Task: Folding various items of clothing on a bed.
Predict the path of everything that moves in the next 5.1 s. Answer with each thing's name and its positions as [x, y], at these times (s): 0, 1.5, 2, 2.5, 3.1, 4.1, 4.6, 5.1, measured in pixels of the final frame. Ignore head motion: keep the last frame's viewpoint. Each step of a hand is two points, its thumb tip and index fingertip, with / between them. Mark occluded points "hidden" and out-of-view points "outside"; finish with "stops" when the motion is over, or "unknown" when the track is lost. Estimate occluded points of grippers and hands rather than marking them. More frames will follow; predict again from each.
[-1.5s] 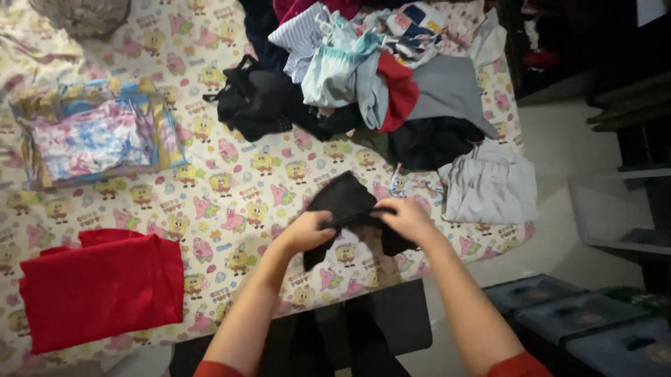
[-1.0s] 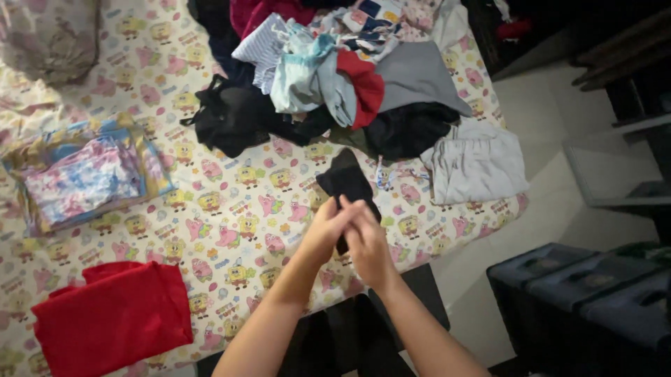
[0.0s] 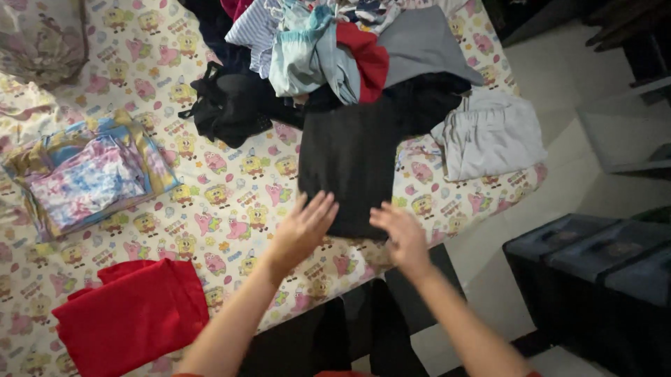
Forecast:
black shorts: [347, 173] [420, 177] [417, 186] stops
sheer black underwear: [232, 107] [232, 107] [232, 107] [253, 121] [296, 186] [212, 208] [241, 188] [282, 170]
black bra: [214, 91] [214, 91] [214, 91] [236, 109] [289, 170] [242, 233] [243, 236] [271, 225]
left hand: [322, 226]/[335, 203] [404, 207]/[383, 206] [225, 124]/[190, 146] [250, 148]/[252, 135] [252, 229]/[254, 219] [101, 231]/[97, 205] [54, 195]/[59, 176] unknown
right hand: [392, 239]/[374, 220] [492, 152]/[480, 153] [521, 178]/[527, 182] [413, 176]/[416, 167] [314, 155]/[316, 155] [271, 184]/[268, 161] [305, 205]/[309, 200] [461, 165]/[486, 108]

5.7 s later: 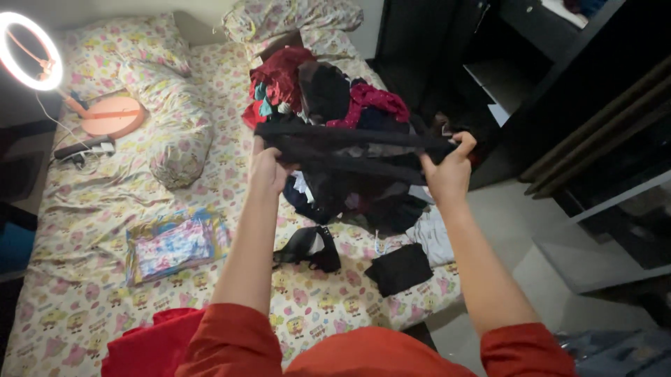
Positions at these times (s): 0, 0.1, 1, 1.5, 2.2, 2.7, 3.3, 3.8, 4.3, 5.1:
sheer black underwear: [359, 168] [355, 160] [336, 173] [348, 179] [366, 248] [349, 188] [356, 195] [362, 181] [385, 195] [394, 252]
left hand: [279, 145]/[265, 121] [289, 150]/[279, 127] [235, 147]/[223, 145] [243, 166]/[249, 165] [306, 225]/[315, 221] [260, 170]/[248, 160] [265, 202]/[261, 192] [264, 155]/[261, 153] [390, 176]/[368, 159] [367, 250]/[370, 241]
right hand: [421, 149]/[460, 133] [424, 156]/[456, 124] [427, 165]/[412, 148] [443, 151]/[436, 148] [414, 202]/[403, 205] [429, 151]/[437, 135] [451, 175]/[453, 166] [448, 137]/[441, 139] [420, 166]/[399, 153] [421, 235]/[412, 230]

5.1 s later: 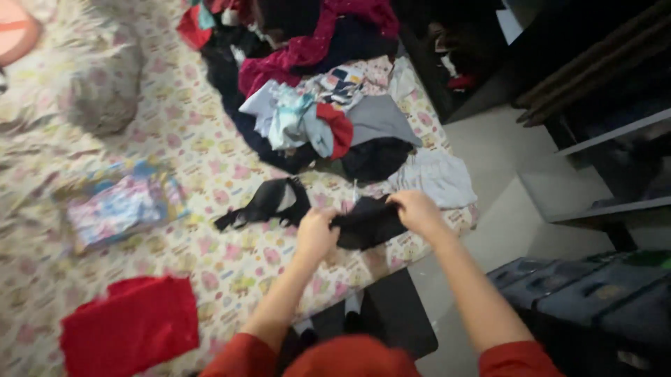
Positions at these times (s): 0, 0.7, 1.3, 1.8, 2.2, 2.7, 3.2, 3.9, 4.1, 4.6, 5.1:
sheer black underwear: [367, 222] [382, 212] [366, 222] stops
black bra: [272, 202] [272, 202] [274, 202] [283, 200] [392, 185] [379, 202] stops
light blue patterned pants: [298, 121] [298, 121] [298, 121] [298, 121] [298, 121] [284, 87] [245, 102] [262, 182] [260, 179] [274, 192] [285, 196]
left hand: [335, 226]/[339, 215] [370, 229]/[362, 222] [264, 206]/[265, 202] [299, 221]/[299, 203] [288, 141]/[289, 129] [265, 78]/[258, 76] [243, 99]/[240, 101] [270, 232]/[272, 231] [278, 228]/[281, 217] [293, 245]/[293, 238] [274, 226]/[279, 216]
right hand: [399, 207]/[389, 200] [396, 202]/[390, 194] [288, 208]/[297, 200] [298, 192]/[297, 192] [393, 201]/[399, 191] [408, 223]/[420, 224] [354, 192]/[351, 186] [285, 221]/[280, 222] [290, 221]/[288, 221] [293, 229]/[294, 222] [323, 187]/[315, 184]

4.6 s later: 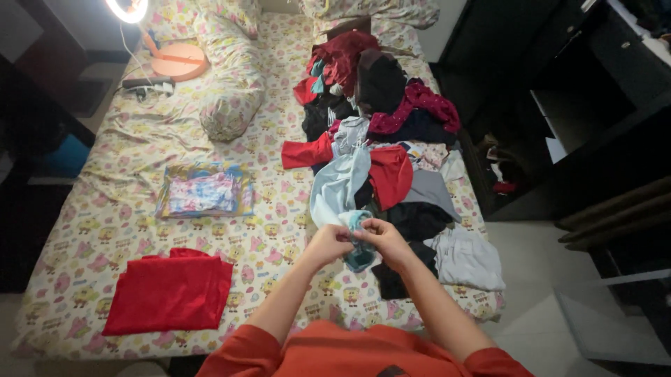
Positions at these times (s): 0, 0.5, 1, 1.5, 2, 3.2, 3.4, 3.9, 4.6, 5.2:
light blue patterned pants: [344, 207] [348, 216] [349, 218] [349, 238] [360, 234] [360, 250] [359, 265] [357, 255] [365, 253] [371, 258]
left hand: [352, 247]/[351, 245] [341, 228]/[345, 223] [346, 236]/[358, 227] [338, 231]/[337, 234] [346, 239]/[340, 235] [336, 227]/[349, 223] [348, 241]/[352, 238] [339, 252]/[339, 245] [359, 265]/[360, 242] [344, 252]/[352, 244]
right hand: [358, 232]/[358, 228] [384, 215]/[378, 211] [384, 218]/[372, 223] [367, 233]/[369, 222] [395, 222]/[390, 215] [385, 241]/[371, 238] [365, 259]/[357, 244] [380, 246]/[365, 238] [385, 227]/[368, 231] [396, 243]/[383, 242]

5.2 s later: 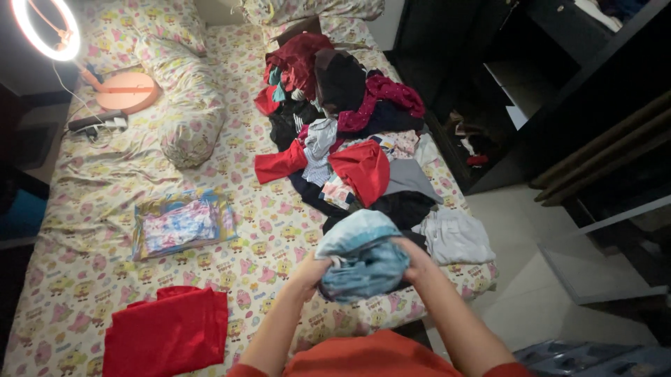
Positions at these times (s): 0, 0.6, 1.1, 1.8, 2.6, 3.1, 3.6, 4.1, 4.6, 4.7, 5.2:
light blue patterned pants: [362, 257] [352, 263] [346, 255] [347, 251] [365, 256] [362, 245] [366, 240] [329, 221] [296, 218] [318, 216] [312, 218]
left hand: [333, 258]/[339, 248] [335, 272]/[337, 263] [338, 241]/[349, 237] [317, 239]/[317, 226] [344, 247]/[343, 246] [316, 227]/[321, 218] [346, 264]/[346, 229] [184, 194]/[194, 191] [17, 222]/[18, 211] [103, 225]/[90, 218] [284, 161]/[287, 159]
right hand: [383, 239]/[370, 240] [374, 240]/[359, 242] [361, 259]/[352, 246] [375, 261]/[355, 245] [378, 230]/[362, 229] [365, 243]/[360, 232] [380, 223]/[364, 219] [432, 214]/[426, 205] [514, 176]/[502, 175] [498, 162]/[486, 164] [366, 207]/[368, 198]

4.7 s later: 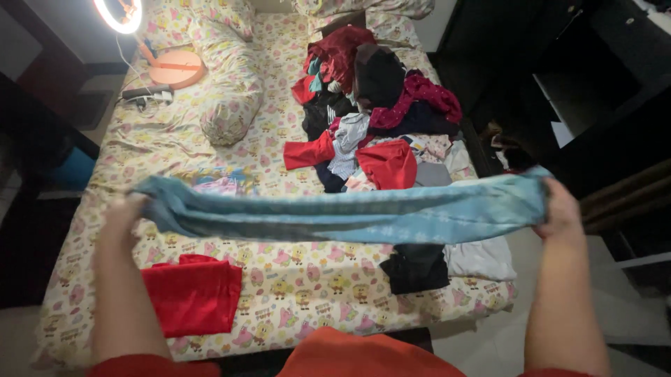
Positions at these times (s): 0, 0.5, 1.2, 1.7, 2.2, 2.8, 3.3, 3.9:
light blue patterned pants: [344, 213] [339, 212] [335, 186] [292, 133] [304, 134] [342, 158] [338, 233] [339, 196]
left hand: [147, 197]/[136, 189] [320, 154]/[321, 153] [284, 189]/[283, 188] [221, 104]/[190, 108] [181, 47]/[174, 20] [214, 131]/[251, 116] [261, 176]/[275, 178] [253, 176]/[246, 162]
right hand: [539, 179]/[526, 180] [394, 208]/[397, 200] [430, 139]/[431, 123] [452, 44]/[455, 38] [447, 43]/[448, 28] [457, 112]/[419, 118] [419, 202]/[407, 199] [412, 149]/[419, 138]

